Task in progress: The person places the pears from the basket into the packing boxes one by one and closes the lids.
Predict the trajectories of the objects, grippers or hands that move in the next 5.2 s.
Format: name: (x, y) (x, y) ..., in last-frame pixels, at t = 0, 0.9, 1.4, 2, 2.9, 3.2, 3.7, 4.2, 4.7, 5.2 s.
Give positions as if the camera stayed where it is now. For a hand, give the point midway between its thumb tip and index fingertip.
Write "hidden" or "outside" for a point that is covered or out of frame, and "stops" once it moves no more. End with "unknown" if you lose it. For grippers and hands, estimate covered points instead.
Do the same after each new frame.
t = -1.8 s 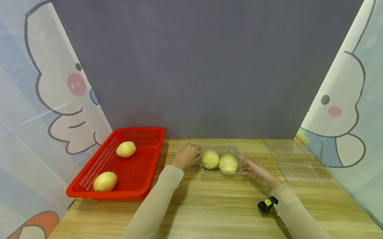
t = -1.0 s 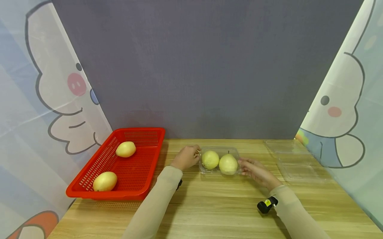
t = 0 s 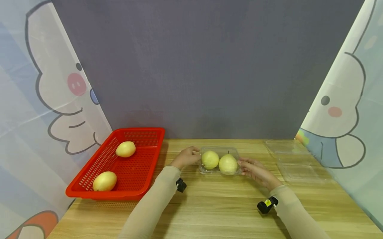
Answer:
left hand: (201, 155) (200, 163) (200, 169) (203, 173) stops
right hand: (242, 163) (242, 163) (242, 163) (242, 164) (244, 172) (242, 175) stops

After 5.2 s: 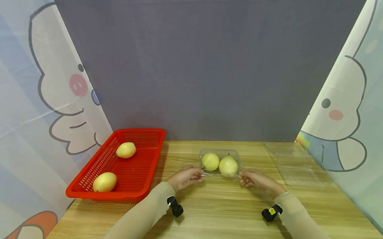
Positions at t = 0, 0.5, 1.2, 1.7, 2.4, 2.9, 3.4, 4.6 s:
left hand: (202, 174) (203, 175) (202, 175) (202, 174) (201, 169) (206, 165) (211, 166) (212, 167)
right hand: (241, 179) (241, 179) (240, 179) (240, 179) (240, 179) (240, 179) (240, 179) (243, 171)

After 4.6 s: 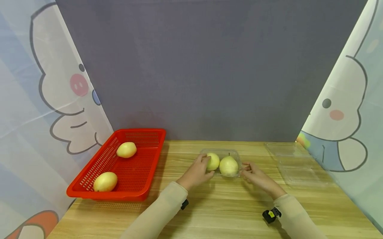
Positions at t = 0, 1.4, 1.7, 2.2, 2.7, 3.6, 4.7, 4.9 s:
clear plastic clamshell box: (221, 164) (220, 163) (220, 163) (220, 163) (219, 163) (214, 161) (204, 157) (203, 157)
yellow pear: (211, 161) (211, 161) (211, 161) (211, 161) (210, 161) (206, 159) (196, 156) (195, 155)
yellow pear: (229, 166) (228, 165) (228, 165) (228, 165) (227, 165) (222, 163) (212, 160) (210, 159)
right hand: (243, 171) (234, 168) (234, 170) (234, 169) (233, 169) (227, 166) (215, 163) (213, 162)

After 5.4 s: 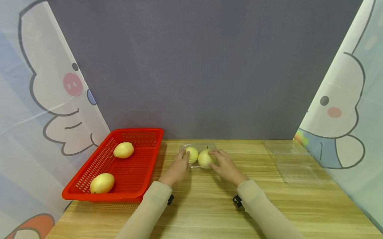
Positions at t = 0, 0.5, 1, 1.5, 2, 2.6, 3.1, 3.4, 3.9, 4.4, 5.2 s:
clear plastic clamshell box: (198, 157) (195, 156) (192, 154) (189, 151) (187, 149) (185, 146) stops
yellow pear: (191, 155) (188, 154) (185, 152) (182, 149) (180, 147) (179, 144) stops
yellow pear: (206, 158) (203, 157) (199, 156) (196, 153) (194, 150) (192, 148) stops
left hand: (189, 160) (185, 159) (180, 159) (176, 155) (174, 154) (173, 150) (172, 149) (172, 149) (173, 149) (173, 148) (176, 149)
right hand: (209, 161) (205, 159) (201, 157) (197, 154) (195, 152) (193, 149) stops

